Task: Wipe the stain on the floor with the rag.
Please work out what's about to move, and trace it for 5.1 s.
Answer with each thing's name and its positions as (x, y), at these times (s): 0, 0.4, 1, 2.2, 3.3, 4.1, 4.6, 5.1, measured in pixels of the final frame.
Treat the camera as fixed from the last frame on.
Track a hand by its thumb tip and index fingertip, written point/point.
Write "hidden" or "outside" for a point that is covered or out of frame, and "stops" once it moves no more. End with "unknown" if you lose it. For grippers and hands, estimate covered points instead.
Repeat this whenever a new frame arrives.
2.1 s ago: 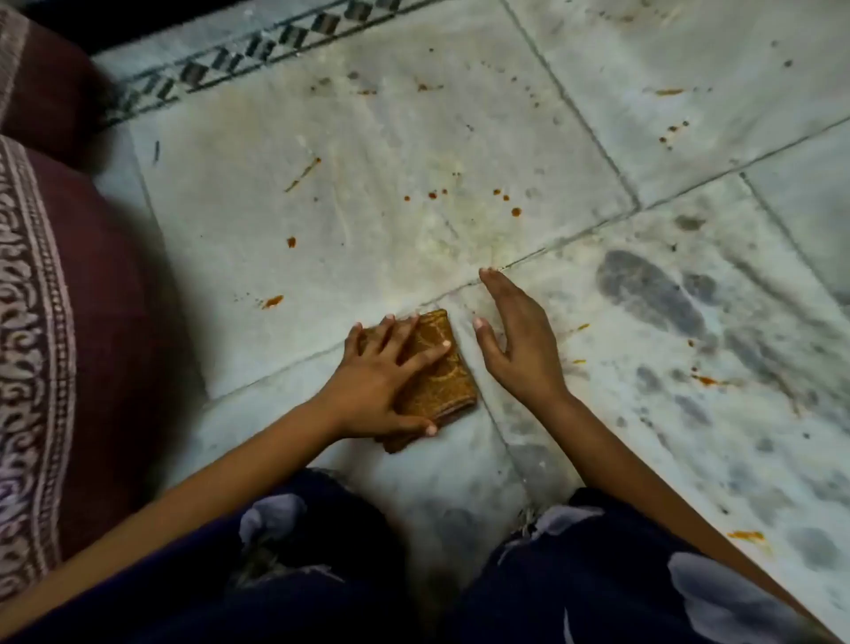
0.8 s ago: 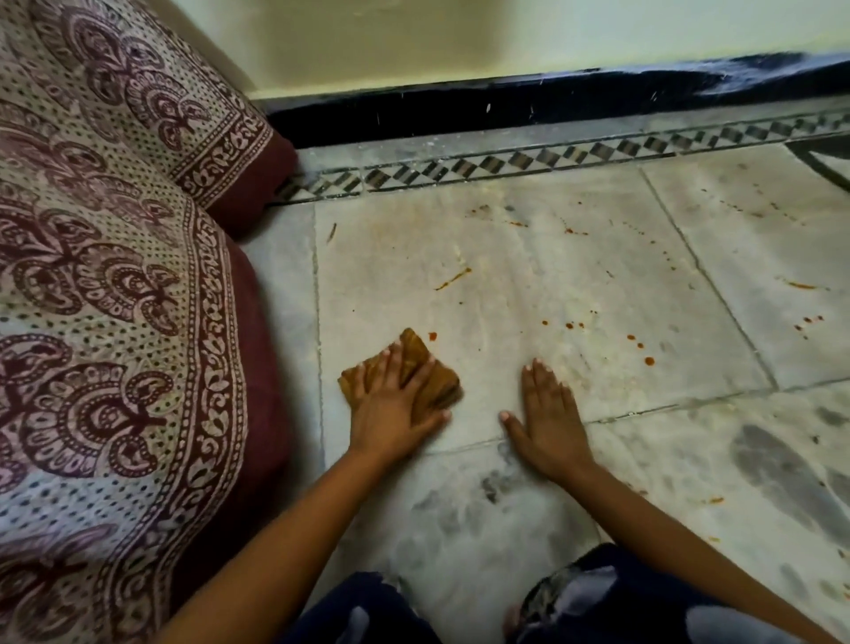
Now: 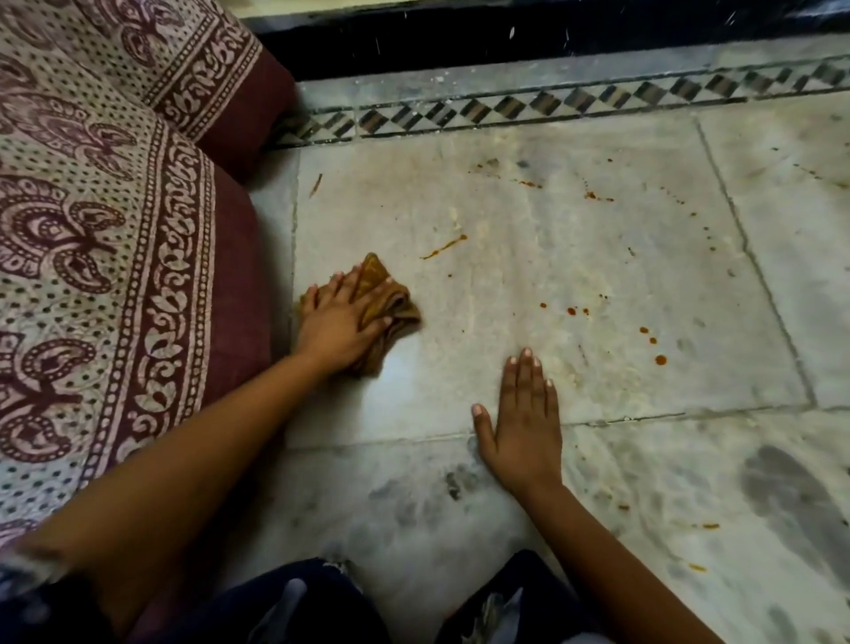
mustard-brown patterned rag: (371, 313) (390, 358) (415, 340) (385, 234) (417, 241) (496, 194) (535, 210) (548, 194)
left hand: (390, 314)/(386, 274) (401, 373)/(405, 325) (423, 362)/(435, 312) (412, 239)/(399, 206) (438, 253)/(433, 215) (518, 207)/(516, 174) (559, 243)/(562, 200) (566, 220)/(575, 184)
right hand: (481, 401)/(517, 360) (483, 396)/(517, 363) (519, 391)/(564, 360) (489, 372)/(532, 329) (542, 362)/(600, 331) (548, 362)/(606, 339) (545, 362)/(604, 340) (641, 290)/(700, 269)

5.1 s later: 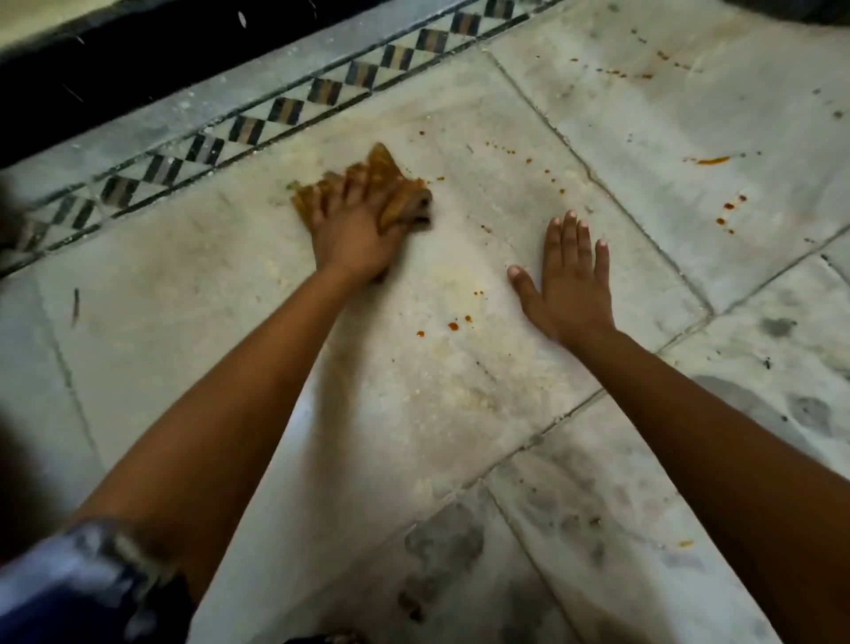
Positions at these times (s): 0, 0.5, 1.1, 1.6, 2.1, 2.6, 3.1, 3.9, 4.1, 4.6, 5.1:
mustard-brown patterned rag: (371, 199) (395, 171) (432, 163) (489, 148) (545, 164) (549, 199) (473, 246) (359, 337) (413, 272) (514, 250) (496, 259)
left hand: (404, 220)/(395, 175) (431, 190)/(416, 147) (468, 185)/(457, 137) (528, 175)/(517, 125) (582, 202)/(580, 147) (586, 234)/(584, 180) (517, 279)/(507, 225) (403, 347)/(373, 296) (470, 274)/(441, 235) (570, 262)/(547, 220) (548, 273)/(525, 225)
right hand: (513, 267)/(559, 219) (516, 263)/(561, 217) (517, 264)/(567, 214) (535, 265)/(601, 221) (541, 264)/(601, 217) (583, 297)/(633, 250) (581, 311)/(628, 265) (598, 384)/(619, 319) (598, 385)/(619, 317) (629, 379)/(669, 321) (640, 382)/(668, 322)

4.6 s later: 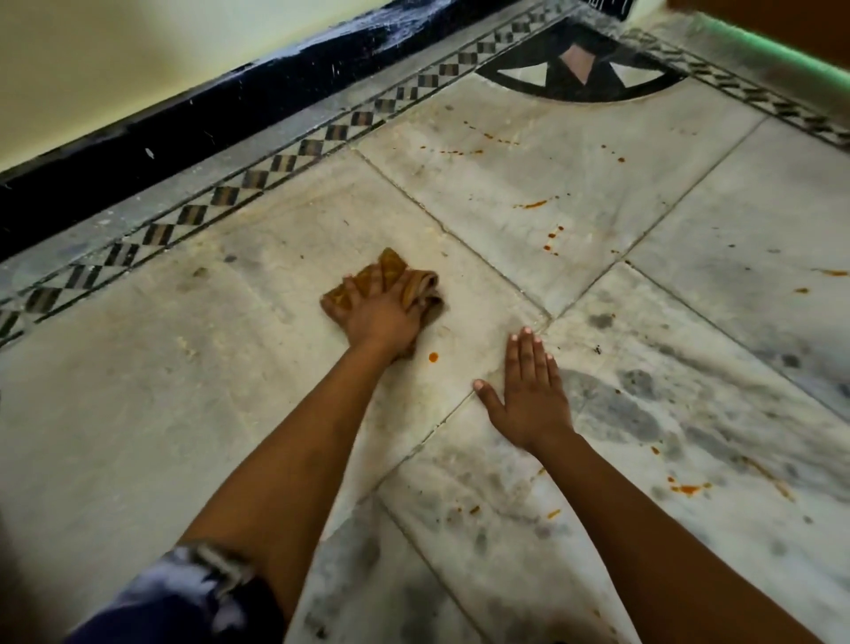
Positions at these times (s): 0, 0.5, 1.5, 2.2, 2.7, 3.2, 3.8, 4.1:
mustard-brown patterned rag: (385, 295) (371, 304) (315, 432) (360, 456) (450, 267) (516, 214) (551, 243) (554, 243)
left hand: (428, 296)/(410, 267) (413, 308)/(393, 274) (345, 460)/(341, 402) (372, 440)/(372, 405) (464, 231)/(473, 260) (529, 188)/(532, 181) (586, 263)/(583, 233) (578, 254)/(585, 224)
right hand: (479, 380)/(516, 330) (482, 380)/(515, 331) (467, 381)/(501, 339) (486, 373)/(514, 334) (573, 315)/(599, 277) (603, 301)/(638, 272) (619, 290)/(657, 272) (622, 287)/(657, 271)

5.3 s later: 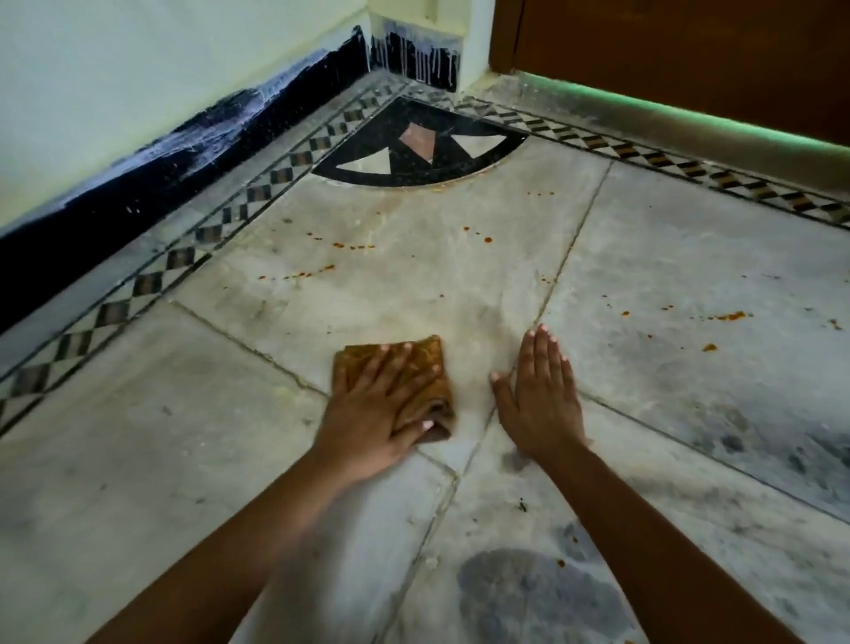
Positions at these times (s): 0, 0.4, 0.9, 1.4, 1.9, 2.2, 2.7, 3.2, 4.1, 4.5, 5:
mustard-brown patterned rag: (396, 385) (372, 358) (375, 360) (429, 316) (407, 316) (329, 289) (266, 264) (237, 252) (260, 225) (297, 267) (348, 263)
left hand: (432, 415)/(432, 366) (408, 381)/(405, 331) (415, 385)/(405, 335) (464, 344)/(464, 310) (438, 337)/(437, 302) (370, 296)/(353, 266) (308, 266)/(278, 241) (284, 251)/(251, 229) (294, 218)/(265, 198) (324, 283)/(311, 251) (368, 282)/(372, 251)
right hand: (497, 370)/(533, 325) (472, 369)/(504, 331) (473, 367)/(506, 332) (473, 368)/(504, 333) (474, 368)/(506, 331) (468, 366)/(505, 325) (427, 334)/(457, 297) (424, 334)/(454, 296) (424, 333)/(455, 299) stops

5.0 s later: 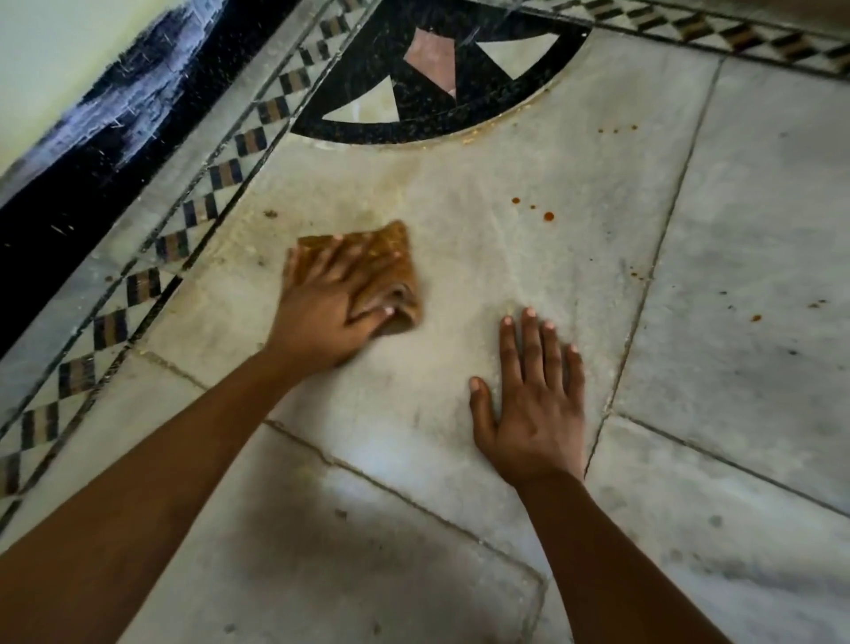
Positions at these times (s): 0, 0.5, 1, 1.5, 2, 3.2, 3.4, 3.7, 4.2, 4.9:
mustard-brown patterned rag: (361, 276) (417, 270) (464, 289) (527, 195) (558, 181) (603, 213) (565, 145) (583, 251) (538, 243) (459, 164)
left hand: (392, 303)/(390, 250) (458, 299)/(452, 238) (504, 311)/(507, 250) (582, 219)/(556, 170) (600, 213)/(588, 163) (639, 245)/(638, 188) (603, 159)/(585, 113) (613, 280)/(616, 210) (569, 268)/(570, 208) (501, 179)/(470, 132)
right hand: (479, 374)/(514, 320) (478, 376)/(513, 319) (578, 355)/(621, 290) (622, 334)/(671, 281) (622, 334)/(666, 284) (619, 335)/(664, 294) (626, 333)/(678, 287) (622, 334)/(682, 288) stops

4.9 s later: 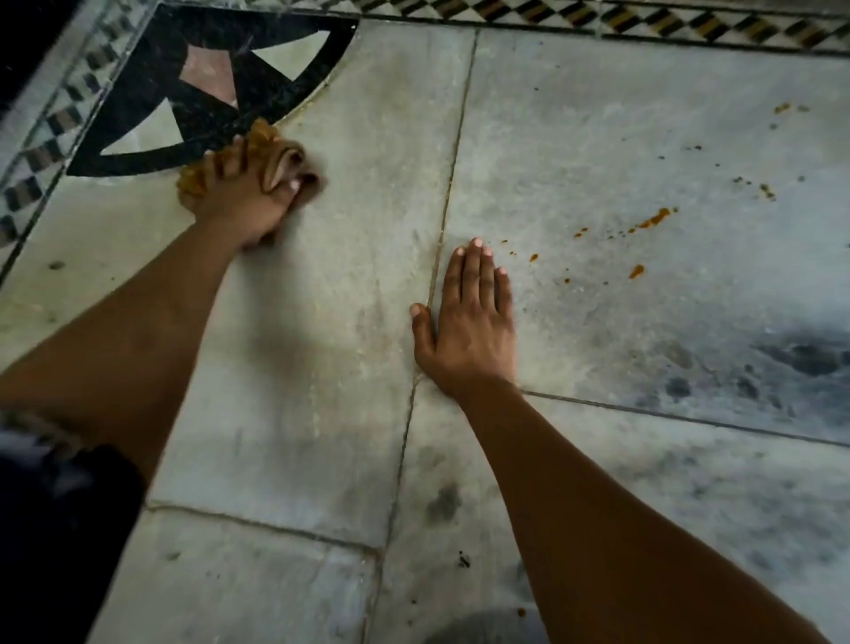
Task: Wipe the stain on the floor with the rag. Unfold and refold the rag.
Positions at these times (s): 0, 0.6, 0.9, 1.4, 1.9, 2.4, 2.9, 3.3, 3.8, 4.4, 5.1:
mustard-brown patterned rag: (252, 173) (257, 200) (314, 298) (347, 491) hidden hidden hidden hidden hidden hidden hidden
left hand: (297, 179)/(257, 138) (302, 208)/(266, 169) (348, 317)/(339, 270) (351, 460)/(366, 431) unknown
right hand: (420, 300)/(466, 244) (421, 301)/(466, 246) (419, 303)/(465, 248) (536, 458)/(572, 381) unknown

